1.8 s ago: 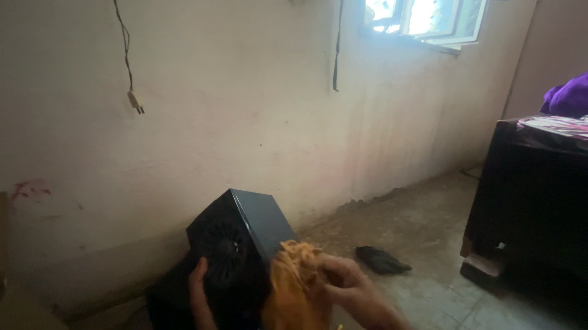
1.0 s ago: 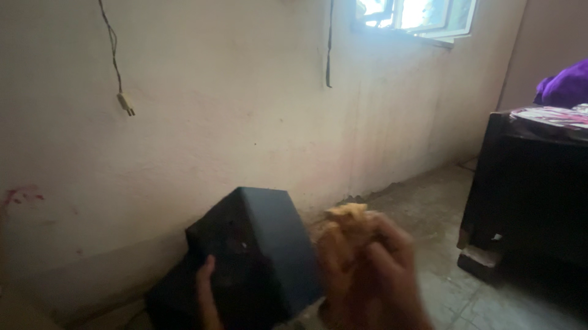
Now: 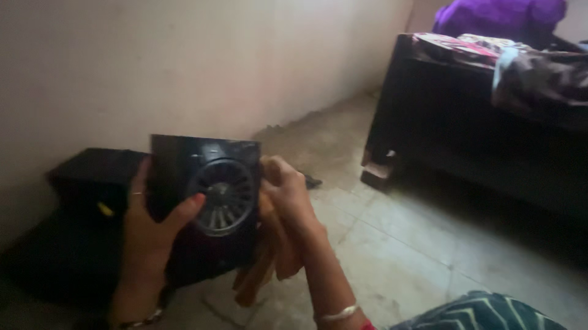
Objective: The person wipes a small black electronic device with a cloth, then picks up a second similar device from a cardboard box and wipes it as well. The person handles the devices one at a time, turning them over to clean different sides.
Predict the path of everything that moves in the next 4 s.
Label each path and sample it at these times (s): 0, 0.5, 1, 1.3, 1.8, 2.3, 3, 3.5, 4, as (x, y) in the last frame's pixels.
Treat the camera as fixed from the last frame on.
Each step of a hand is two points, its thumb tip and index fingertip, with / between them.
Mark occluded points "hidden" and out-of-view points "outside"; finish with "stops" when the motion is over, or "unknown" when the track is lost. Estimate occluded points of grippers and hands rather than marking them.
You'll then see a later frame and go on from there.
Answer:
small black speaker with round grille: (206, 205) (221, 207) (200, 193) (184, 192) (207, 192) (196, 182) (163, 183) (226, 193) (174, 180)
orange cloth: (268, 246) (282, 178) (260, 209) (215, 277) (269, 165) (255, 191) (264, 212) (260, 116) (232, 265)
left hand: (203, 196)/(153, 161) (194, 195)/(184, 173) (165, 175)/(143, 150) (170, 190)/(128, 146) (209, 205)/(158, 146) (178, 197)/(134, 150) (117, 190)/(103, 159) (184, 197)/(175, 149) (138, 173)/(124, 139)
right hand: (266, 169)/(267, 161) (296, 132)/(273, 124) (251, 156)/(239, 148) (240, 194)/(219, 190) (282, 132)/(258, 124) (240, 154)/(225, 149) (262, 148)/(270, 142) (265, 142)/(271, 119) (230, 170)/(222, 160)

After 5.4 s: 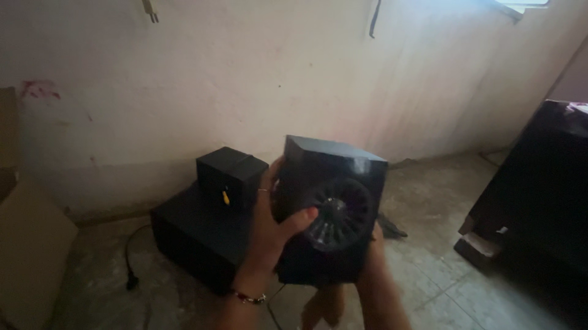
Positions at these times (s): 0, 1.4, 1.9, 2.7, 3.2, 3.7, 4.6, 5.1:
small black speaker with round grille: (328, 210) (314, 208) (286, 198) (341, 235) (357, 233) (330, 216) (318, 203) (340, 231)
orange cloth: (325, 304) (334, 291) (328, 294) (372, 229) (388, 227) (374, 232) (422, 251) (389, 234)
left hand: (310, 213)/(286, 158) (298, 205)/(270, 161) (272, 197)/(240, 155) (362, 279)/(337, 195) (361, 282)/(344, 199) (344, 258)/(310, 179) (326, 243)/(285, 167) (365, 277)/(333, 197)
right hand: (360, 211)/(347, 202) (359, 211)/(338, 202) (330, 257)/(327, 252) (371, 195)/(361, 179) (388, 192)/(367, 190) (368, 205)/(358, 181) (419, 225)/(407, 216) (438, 182)/(434, 165)

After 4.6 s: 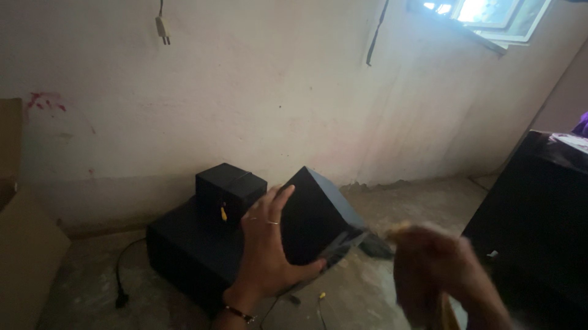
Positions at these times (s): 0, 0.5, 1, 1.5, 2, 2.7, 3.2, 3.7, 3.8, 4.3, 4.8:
small black speaker with round grille: (317, 220) (338, 248) (314, 233) (297, 238) (292, 206) (316, 232) (338, 255) (345, 252) (346, 250) (346, 226) (344, 250)
orange cloth: (415, 270) (384, 253) (351, 234) (325, 228) (319, 244) (346, 209) (362, 212) (372, 223) (375, 231) (408, 252) (368, 206)
left hand: (324, 259)/(288, 185) (361, 294)/(331, 215) (339, 280)/(309, 201) (328, 268)/(287, 191) (317, 248)/(258, 183) (336, 268)/(293, 190) (353, 298)/(327, 208) (349, 299)/(329, 212) (348, 297)/(325, 210) (348, 274)/(308, 189) (349, 290)/(327, 200)
right hand: (412, 245)/(401, 236) (430, 204)/(426, 188) (345, 241)/(366, 175) (324, 233)/(326, 187) (328, 262)/(312, 244) (352, 222)/(371, 178) (353, 219)/(363, 180) (369, 224)/(365, 209) (373, 225)/(369, 215) (425, 228)/(426, 227) (370, 214)/(369, 199)

